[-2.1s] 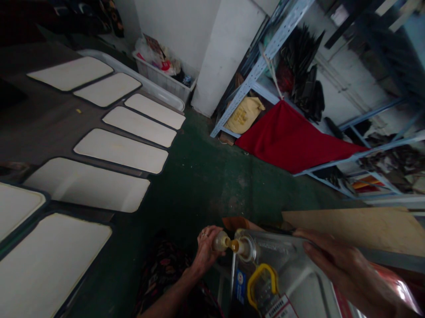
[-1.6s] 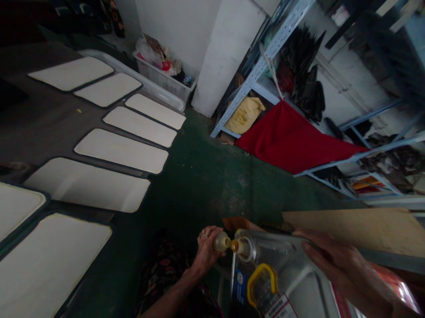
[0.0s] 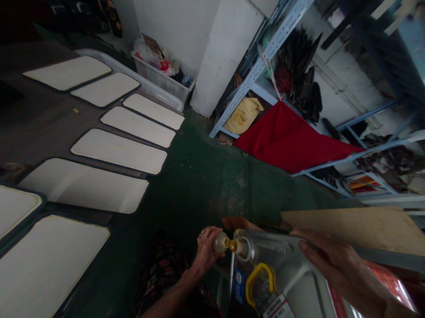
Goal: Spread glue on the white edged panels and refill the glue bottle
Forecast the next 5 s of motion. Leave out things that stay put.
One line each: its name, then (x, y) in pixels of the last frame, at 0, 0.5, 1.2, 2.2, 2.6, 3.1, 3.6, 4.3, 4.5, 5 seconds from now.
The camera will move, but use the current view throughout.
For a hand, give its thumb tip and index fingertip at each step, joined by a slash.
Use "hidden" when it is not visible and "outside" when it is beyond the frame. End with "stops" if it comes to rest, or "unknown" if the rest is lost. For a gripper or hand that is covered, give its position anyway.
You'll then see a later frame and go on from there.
large square metal glue can: (297, 280) (297, 281) (298, 281) (297, 281) (298, 282) (300, 282) (328, 301) (317, 293) (313, 290) (307, 285)
small translucent glue bottle: (219, 243) (219, 242) (219, 243) (219, 243) (219, 243) (221, 242) (230, 248) (230, 249) (227, 247) (223, 246)
left hand: (224, 257)/(223, 232) (226, 255)/(223, 232) (225, 256)/(222, 232) (226, 256)/(222, 232) (227, 257)/(223, 232) (229, 257)/(224, 232) (242, 264)/(235, 236) (237, 263)/(231, 235) (233, 261)/(228, 235) (233, 259)/(224, 234)
right hand: (300, 244)/(289, 233) (300, 243)/(289, 233) (299, 244)/(288, 233) (301, 244)/(290, 234) (301, 244)/(290, 234) (302, 245)/(292, 234) (340, 257)/(323, 243) (334, 254)/(319, 242) (329, 252)/(315, 242) (319, 247)/(307, 236)

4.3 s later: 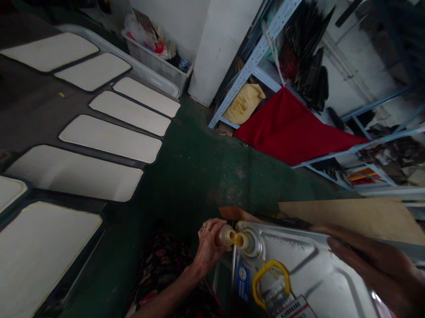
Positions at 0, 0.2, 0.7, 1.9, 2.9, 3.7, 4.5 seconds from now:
large square metal glue can: (307, 278) (303, 275) (298, 270) (293, 271) (292, 270) (323, 291) hidden
small translucent glue bottle: (224, 236) (222, 234) (217, 233) (221, 234) (218, 231) (225, 238) (249, 243)
left hand: (231, 249)/(226, 223) (227, 247)/(223, 222) (227, 245)/(219, 222) (221, 240)/(221, 221) (214, 238)/(219, 219) (222, 245)/(229, 223) (250, 254)/(251, 227)
right hand: (328, 241)/(313, 229) (323, 240)/(310, 229) (313, 234)/(302, 224) (307, 231)/(296, 221) (305, 235)/(294, 222) (341, 246)/(322, 230) unknown

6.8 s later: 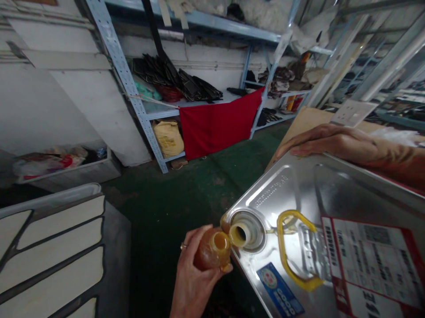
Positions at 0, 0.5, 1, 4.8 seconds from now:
large square metal glue can: (335, 240) (347, 228) (367, 216) (358, 206)
small translucent glue bottle: (213, 251) (225, 237) (250, 203) hidden
left hand: (227, 262)/(211, 229) (242, 252)/(219, 219) (273, 217)/(238, 177) unknown
right hand: (287, 153)/(277, 160) (306, 140)/(294, 147) (329, 128)/(315, 136) unknown

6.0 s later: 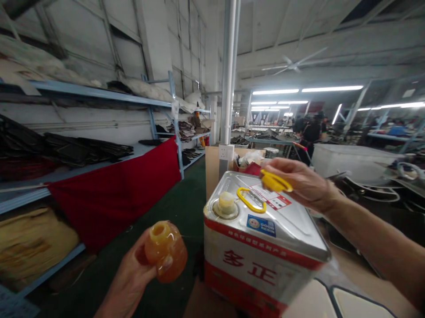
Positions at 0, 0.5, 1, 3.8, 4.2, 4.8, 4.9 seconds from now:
small translucent glue bottle: (167, 253) (149, 251) (141, 251) outside outside (102, 273) (112, 258)
yellow can cap: (274, 183) (228, 194) stops
red nozzle cap: hidden hidden hidden hidden hidden (125, 280) (131, 262)
left hand: (176, 253)/(166, 224) (152, 252)/(156, 222) (146, 256)/(156, 222) outside outside (105, 284)/(113, 254) (116, 268)/(121, 242)
right hand: (269, 173)/(266, 174) (219, 185)/(222, 188) (228, 192)/(222, 190) unknown

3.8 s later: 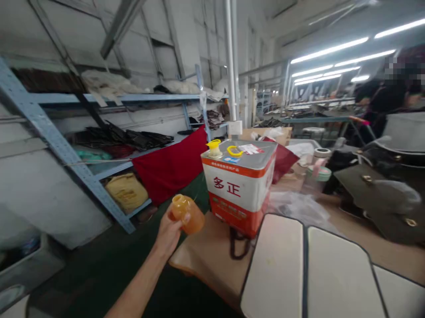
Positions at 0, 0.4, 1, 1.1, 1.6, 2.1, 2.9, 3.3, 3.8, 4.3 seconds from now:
small translucent glue bottle: (188, 216) (157, 212) (158, 189) (162, 185) (180, 177) (195, 184) (212, 201) (216, 208) stops
red nozzle cap: hidden hidden (167, 191) (170, 187) (187, 177) (198, 184) (212, 202) (215, 210) stops
left hand: (189, 212)/(183, 201) (160, 213)/(162, 199) (159, 192)/(162, 183) (164, 189)/(166, 180) (180, 180)/(184, 173) (193, 187)/(199, 182) (211, 205)/(215, 199) (216, 210)/(218, 205) (218, 214)/(220, 209) (216, 214)/(219, 208)

